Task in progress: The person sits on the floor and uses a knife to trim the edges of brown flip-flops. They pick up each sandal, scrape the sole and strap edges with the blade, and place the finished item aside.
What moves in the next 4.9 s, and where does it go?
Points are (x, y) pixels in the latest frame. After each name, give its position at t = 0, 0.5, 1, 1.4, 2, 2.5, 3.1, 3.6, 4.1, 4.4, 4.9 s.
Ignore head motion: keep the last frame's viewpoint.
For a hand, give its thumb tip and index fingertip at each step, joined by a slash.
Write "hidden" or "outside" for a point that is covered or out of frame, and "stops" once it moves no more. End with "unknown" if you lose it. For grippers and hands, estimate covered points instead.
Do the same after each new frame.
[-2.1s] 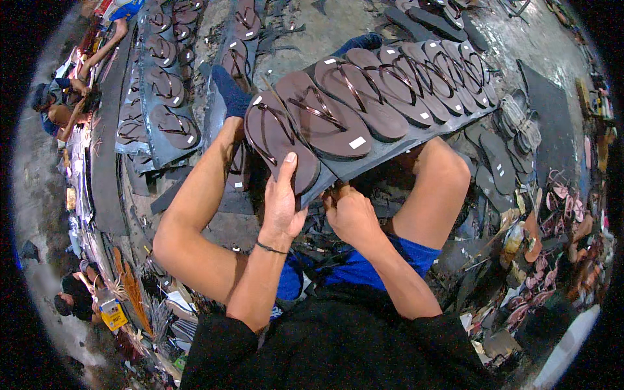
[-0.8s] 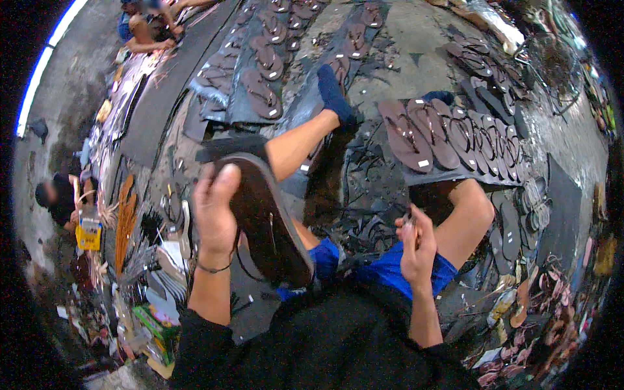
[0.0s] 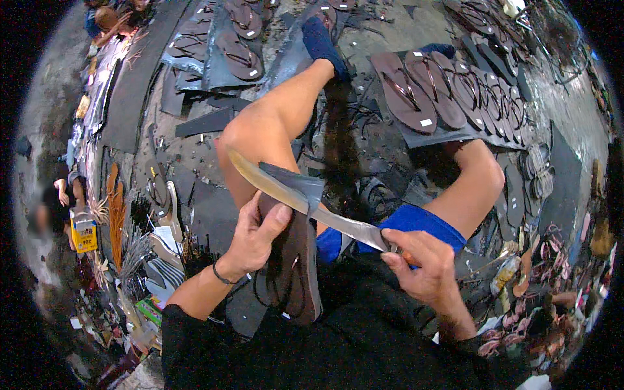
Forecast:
long knife with orange handle: (324, 214) (346, 191) (357, 111) (356, 232) (325, 235) (288, 164) (324, 107) (314, 220) (363, 163) (450, 138) (378, 207)
brown flip-flop: (293, 252) (316, 264) (303, 169) (299, 182) (279, 188) (283, 188) (289, 217) (284, 248) (311, 250) (302, 65) (320, 141)
left hand: (286, 208)/(294, 193) (353, 229)/(356, 197) (307, 178)/(336, 162) (301, 183)/(314, 178) (287, 210)/(301, 208) (284, 202)/(306, 206) (259, 156)/(269, 148) (254, 178)/(257, 168) (305, 207)/(300, 185) (286, 139)/(289, 117) (337, 157)/(340, 148)
right hand: (385, 255)/(390, 234) (374, 205)/(353, 169) (395, 217)/(412, 164) (387, 277)/(397, 260) (377, 273)/(376, 254) (330, 201)/(334, 177) (367, 200)/(375, 167) (364, 262)/(368, 241) (397, 190)/(385, 175) (442, 213)/(440, 193) (401, 263)/(409, 246)

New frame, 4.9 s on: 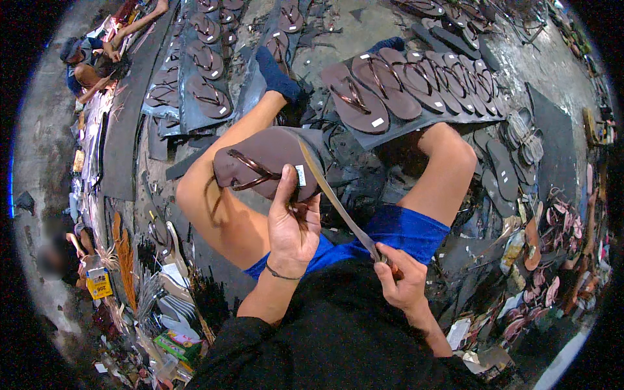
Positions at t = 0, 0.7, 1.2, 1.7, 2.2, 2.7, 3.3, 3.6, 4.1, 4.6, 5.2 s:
long knife with orange handle: (343, 213) (292, 198) (288, 211) (355, 195) (307, 242) (306, 142) (459, 68) (381, 135) (358, 140) (322, 94) (327, 97)
brown flip-flop: (268, 164) (269, 209) (267, 218) (219, 248) (256, 267) (263, 231) hidden hidden hidden hidden hidden
brown flip-flop: (355, 99) (355, 99) (355, 99) (355, 99) (355, 99) (355, 99) (354, 88) (318, 79) (318, 100) (317, 111) (246, 108)
brown flip-flop: (386, 87) (386, 87) (386, 87) (386, 87) (386, 87) (386, 87) (386, 87) (354, 75) (352, 89) (355, 99) (355, 99)
brown flip-flop: (414, 83) (414, 83) (414, 83) (414, 83) (414, 83) (414, 83) (414, 83) (389, 76) (386, 82) (386, 88) (386, 88)
rubber sheet with a row of flip-flops: (416, 93) (416, 93) (416, 93) (416, 93) (416, 93) (416, 93) (425, 88) (400, 87) (399, 92) (409, 92) (409, 92)
left hand: (285, 174)/(288, 166) (293, 242)/(292, 222) (287, 260)/(286, 241) (203, 238)/(190, 215) (248, 239)/(252, 220) (248, 182)/(255, 173) (372, 106)/(376, 110) (328, 93)/(333, 97) (322, 118)/(328, 117) (321, 130)/(330, 129) (213, 192)/(179, 152)
right hand: (378, 262)/(382, 244) (335, 237)/(334, 220) (324, 236)/(323, 219) (365, 225)/(366, 210) (364, 257)/(363, 241) (333, 230)/(332, 219) (449, 76)/(438, 85) (383, 198)/(390, 181) (360, 166)/(371, 164) (342, 138)/(345, 124) (324, 109)/(332, 103)

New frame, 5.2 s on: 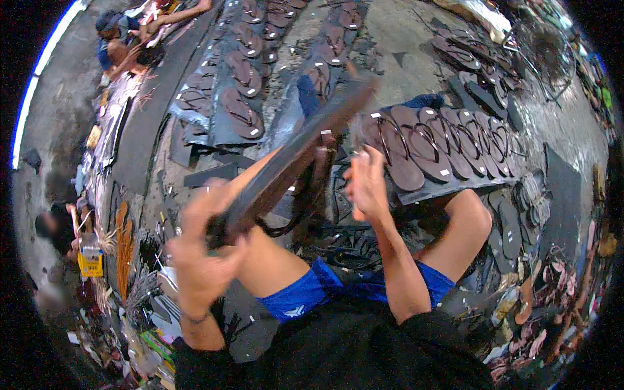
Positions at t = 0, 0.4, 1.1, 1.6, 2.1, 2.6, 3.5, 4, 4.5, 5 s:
long knife with orange handle: (359, 146) (322, 259) (313, 274) (285, 254) (344, 172) (358, 283) (295, 264) (257, 200) (278, 197) (318, 285)
brown flip-flop: (293, 161) (258, 292) (286, 303) (310, 314) (282, 246) (290, 241) (278, 264) (276, 263) (314, 289) (269, 308)
left hand: (248, 238)/(218, 195) (209, 241)/(214, 226) (265, 257)/(262, 238) (316, 276)/(311, 251) (285, 259)/(310, 250) (284, 239)/(296, 222) (271, 275)/(288, 271) (261, 270)/(284, 270) (294, 272)/(302, 250) (246, 253)/(256, 243)
right hand: (355, 159)/(362, 152) (365, 293)/(365, 279) (362, 304)/(364, 288) (354, 265)/(341, 255) (370, 264)/(377, 219) (385, 319)/(393, 304) (336, 294)/(336, 278) (293, 228)/(296, 211) (318, 252)/(331, 232) (361, 314)/(362, 300)

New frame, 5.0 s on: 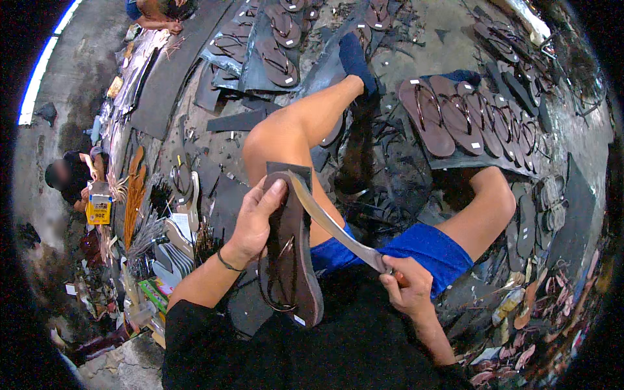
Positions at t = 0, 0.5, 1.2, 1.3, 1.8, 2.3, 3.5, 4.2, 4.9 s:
long knife with orange handle: (343, 237) (345, 204) (356, 115) (356, 131) (360, 230) (343, 218) (475, 184) (415, 145) (415, 124)
brown flip-flop: (291, 249) (318, 251) (312, 190) (323, 169) (320, 189) (313, 192) hidden hidden hidden
brown flip-flop: (426, 118) (426, 118) (426, 118) (426, 118) (426, 118) (426, 118) (424, 110) (400, 103) (403, 122)
brown flip-flop: (455, 115) (455, 115) (455, 115) (455, 115) (455, 115) (455, 115) (454, 114) (434, 107) (435, 122)
left hand: (278, 182)/(289, 176) (338, 222)/(341, 205) (330, 220)/(340, 201) (329, 165)/(352, 159) (328, 207)/(340, 200) (315, 209)/(331, 205) (438, 132)/(438, 137) (399, 117)/(403, 126) (404, 137)/(412, 144)
right hand: (382, 276)/(386, 260) (407, 234)/(407, 218) (392, 219)/(396, 175) (395, 224)/(407, 184) (389, 275)/(396, 260) (372, 261)/(378, 244) (457, 206)/(462, 196) (411, 187)/(419, 186) (406, 147)/(408, 150)

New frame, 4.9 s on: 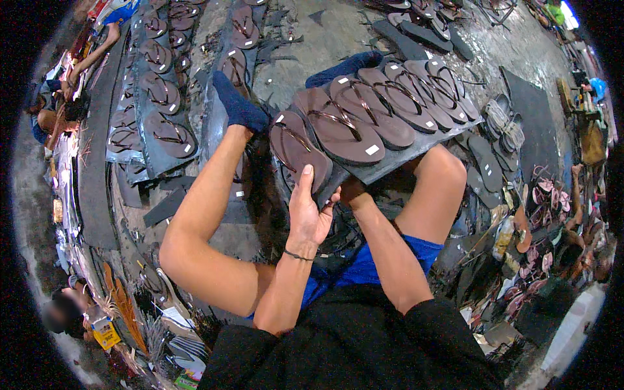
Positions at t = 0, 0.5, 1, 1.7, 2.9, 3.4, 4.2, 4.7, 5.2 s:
long knife with orange handle: (315, 144) (306, 129) (283, 280) (272, 287) (321, 276) (293, 273) (219, 219) (234, 202) (285, 291)
brown flip-flop: (299, 153) (203, 215) (247, 342) (256, 336) (259, 272) (256, 283) (257, 292) (272, 312) (258, 334)
left hand: (308, 167)/(320, 168) (199, 287)/(142, 262) (189, 288)/(203, 270) (257, 299)/(257, 278) (254, 259)/(265, 243) (255, 285)/(272, 275) (263, 295)/(281, 295) (248, 270)/(240, 252) (210, 287)/(206, 265)
right hand: (323, 160)/(327, 159) (308, 145)/(306, 133) (337, 301)/(333, 287) (345, 301)/(340, 279) (362, 301)/(367, 285) (347, 303)/(345, 291) (258, 237)/(259, 223) (286, 267)/(286, 241) (340, 309)/(335, 292)

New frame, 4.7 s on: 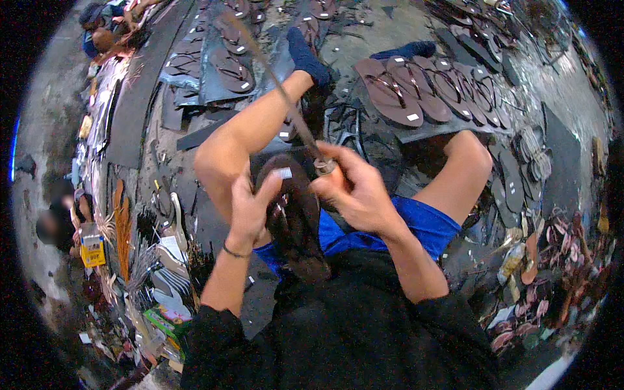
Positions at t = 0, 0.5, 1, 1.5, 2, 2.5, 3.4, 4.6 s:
long knife with orange handle: (293, 109) (304, 221) (280, 158) (378, 178) (347, 193) (330, 160) (391, 131) hidden
brown flip-flop: (293, 219) (273, 238) (296, 238) (290, 133) (286, 172) (289, 191) hidden hidden
brown flip-flop: (390, 93) (390, 93) (390, 93) (390, 93) (390, 93) (390, 93) (353, 74) (337, 102)
rubber sheet with a row of flip-flops: (436, 97) (436, 97) (436, 97) (436, 97) (436, 97) (436, 97) (421, 93) (437, 97)
left hand: (279, 182)/(276, 167) (238, 179)/(239, 165) (293, 197)/(292, 174) (322, 136)/(327, 127) (321, 195)/(318, 177) (328, 238)/(321, 211) (352, 87)/(356, 90) (352, 155)/(339, 132)
right hand: (320, 182)/(325, 163) (353, 256)/(354, 234) (339, 171)/(333, 162) (405, 230)/(412, 213) (386, 242)/(393, 224) (343, 200)/(342, 206) (389, 187)/(396, 183) (343, 88)/(347, 87)

